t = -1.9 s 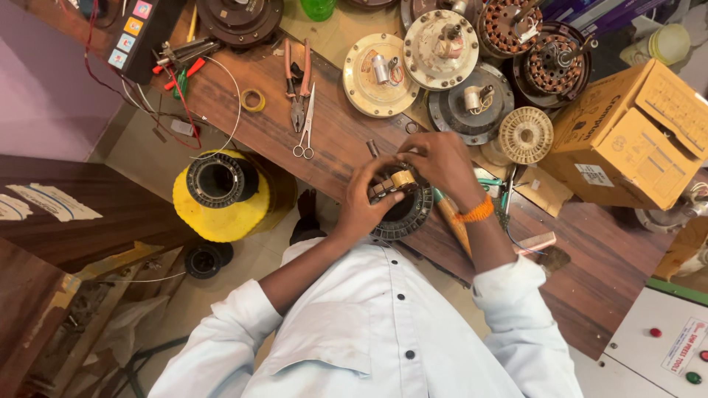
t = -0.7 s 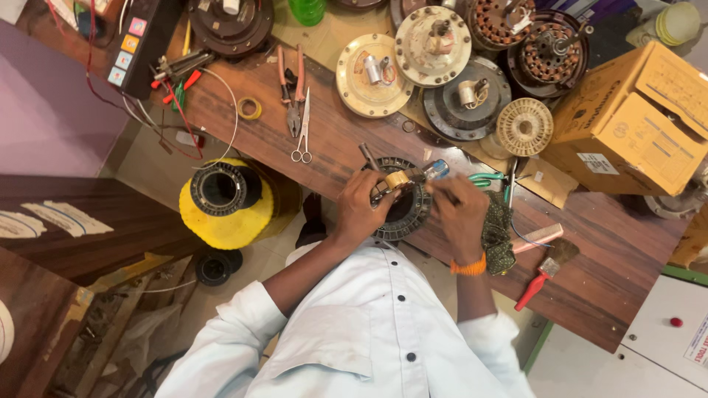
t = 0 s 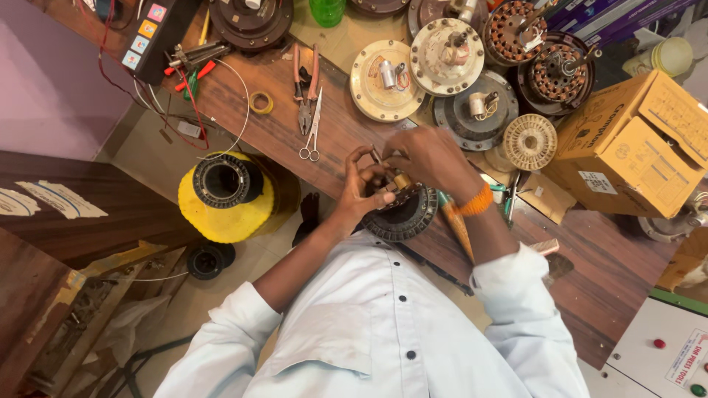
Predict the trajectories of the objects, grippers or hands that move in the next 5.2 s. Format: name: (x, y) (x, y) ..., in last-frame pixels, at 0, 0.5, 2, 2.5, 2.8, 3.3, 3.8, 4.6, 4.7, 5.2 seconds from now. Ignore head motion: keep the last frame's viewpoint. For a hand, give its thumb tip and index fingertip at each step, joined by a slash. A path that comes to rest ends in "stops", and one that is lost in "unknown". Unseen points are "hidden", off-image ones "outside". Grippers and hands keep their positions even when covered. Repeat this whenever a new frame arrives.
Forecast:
fan stator with metal shaft and yellow tape: (396, 186) (404, 189) (398, 188) (403, 193) (362, 186) (338, 161) (332, 161) (385, 193) (384, 193) (384, 183)
left hand: (392, 197)/(372, 150) (399, 201)/(390, 165) (402, 201)/(384, 157) (404, 208)/(388, 170) (360, 190)/(348, 181) (336, 163)/(331, 145) (328, 162)/(323, 146) (381, 203)/(384, 179) (379, 202)/(383, 178) (381, 184)/(377, 165)
right hand: (393, 163)/(391, 158) (410, 220)/(413, 220) (402, 173)/(406, 170) (410, 225)/(414, 224) (374, 222)/(379, 220) (341, 205)/(346, 203) (348, 209)/(350, 206) (407, 236)/(406, 231) (409, 233)/(408, 229) (411, 223)/(413, 219)

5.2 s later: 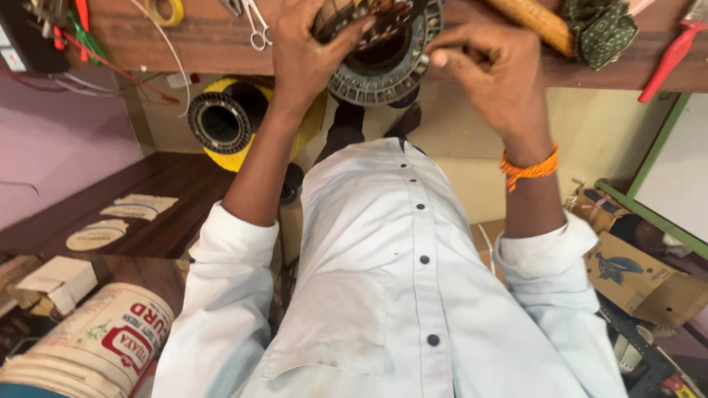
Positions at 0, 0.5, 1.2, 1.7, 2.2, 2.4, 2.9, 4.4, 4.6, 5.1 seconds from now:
fan stator with metal shaft and yellow tape: (371, 15) outside (397, 4) (392, 5) (389, 5) (393, 9) (396, 5) stops
left hand: (367, 20)/outside (391, 16)/outside (400, 22)/outside (398, 25)/outside (405, 29)/outside (410, 27)/outside (403, 28)/outside outside (383, 0)/outside (378, 8)/outside
right hand: (432, 55)/(434, 46) outside outside outside outside outside (415, 33)/(414, 30) outside outside (410, 18)/(418, 9)

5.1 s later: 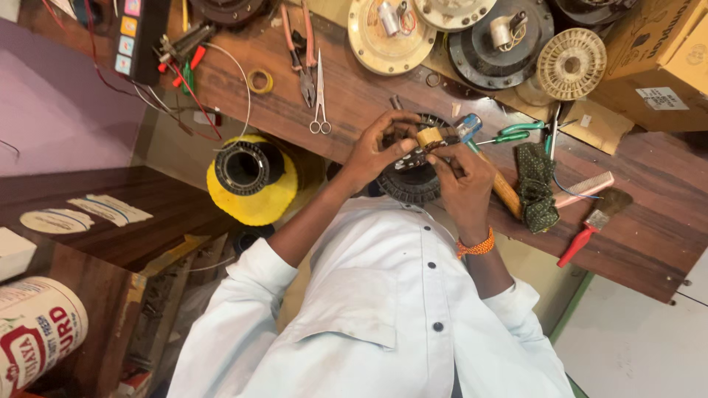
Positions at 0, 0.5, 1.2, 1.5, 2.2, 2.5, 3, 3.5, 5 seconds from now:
left hand: (412, 143)/(417, 120) (425, 154)/(413, 130) (421, 152)/(404, 115) (421, 144)/(409, 99) (431, 157)/(423, 130) (431, 157)/(426, 130) (433, 151)/(418, 133) (432, 152)/(411, 121) (433, 162)/(411, 96)
right hand: (430, 157)/(437, 154) (446, 172)/(447, 168) (426, 114)/(431, 104) (422, 111)/(422, 102) (436, 149)/(441, 147) (437, 167)/(441, 168) (457, 147)/(459, 143) (447, 123)/(450, 115) (441, 143)/(445, 128)

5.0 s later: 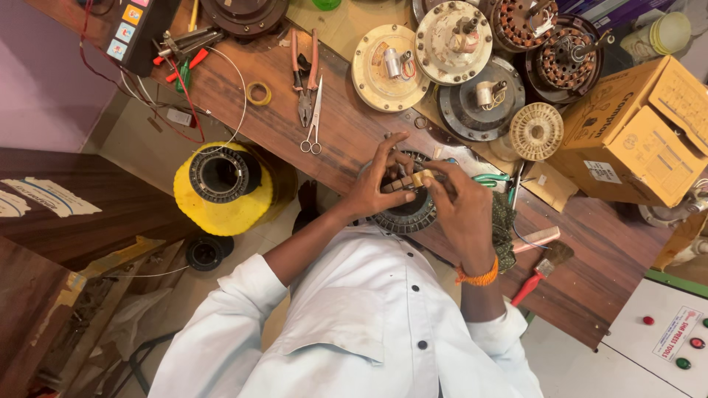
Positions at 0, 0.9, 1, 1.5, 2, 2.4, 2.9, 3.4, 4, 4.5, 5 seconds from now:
fan stator with metal shaft and yellow tape: (412, 180) (416, 177) (413, 179) (407, 172) (408, 174) (409, 172) (404, 171) (413, 174) (406, 168) (400, 172) (405, 179)
left hand: (414, 196)/(403, 133) (414, 193)/(413, 152) (414, 195)/(413, 154) (412, 181)/(400, 163) (411, 182)/(402, 166) (414, 182)/(405, 165) (410, 180)/(389, 125) (411, 185)/(406, 156) (417, 174)/(401, 155) (406, 179)/(395, 166) (398, 173)/(379, 125)
right hand: (426, 180)/(430, 167) (423, 204)/(424, 203) (421, 206)/(422, 206) (450, 191)/(456, 199) (436, 159)/(442, 155) (424, 148)/(430, 142) (411, 143)/(414, 135) (424, 189)/(428, 188) (452, 191)/(453, 191) (430, 152)/(432, 147) (394, 137)/(393, 132)

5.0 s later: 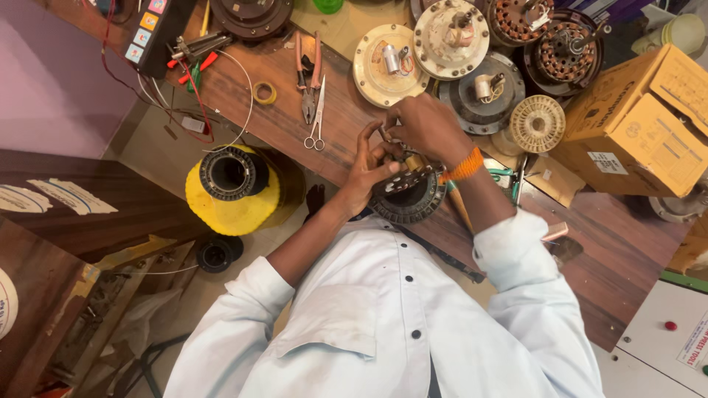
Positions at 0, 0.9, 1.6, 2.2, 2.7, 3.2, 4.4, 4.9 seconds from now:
left hand: (399, 165)/(380, 121) (411, 179)/(404, 159) (414, 176)/(401, 150) (413, 179)/(399, 143) (414, 177)/(399, 149) (411, 175)/(398, 163) (420, 184)/(409, 152) (415, 180)/(404, 164)
right hand: (395, 131)/(393, 126) (443, 187)/(441, 183) (408, 137)/(408, 133) (422, 180)/(429, 179) (418, 204)/(421, 205) (436, 150)/(438, 149) (426, 203)/(427, 201) (436, 150)/(436, 144)

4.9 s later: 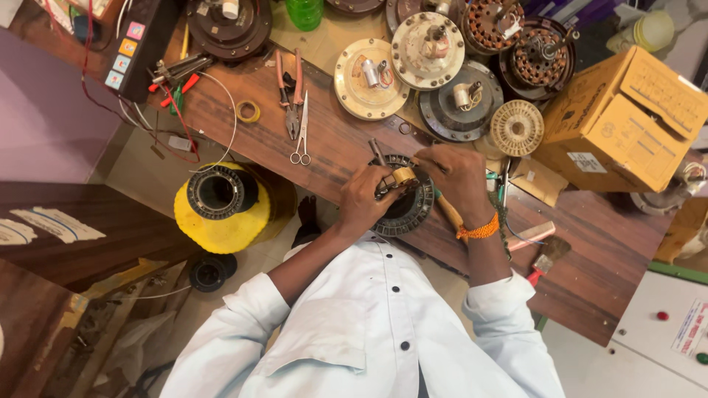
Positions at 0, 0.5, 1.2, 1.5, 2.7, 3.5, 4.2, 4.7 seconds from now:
left hand: (401, 189)/(389, 174) (387, 178)/(370, 134) (399, 198)/(400, 167) (403, 190)/(393, 171) (403, 194)/(389, 148) (399, 188)/(390, 171) (406, 194)/(397, 157) (403, 185)/(393, 168)
right hand: (420, 159)/(419, 153) (393, 149)/(396, 142) (409, 211)/(413, 213) (429, 198)/(428, 193) (411, 199)/(415, 199) (411, 159)/(411, 155) (414, 187)/(420, 183) (450, 191)/(452, 193)

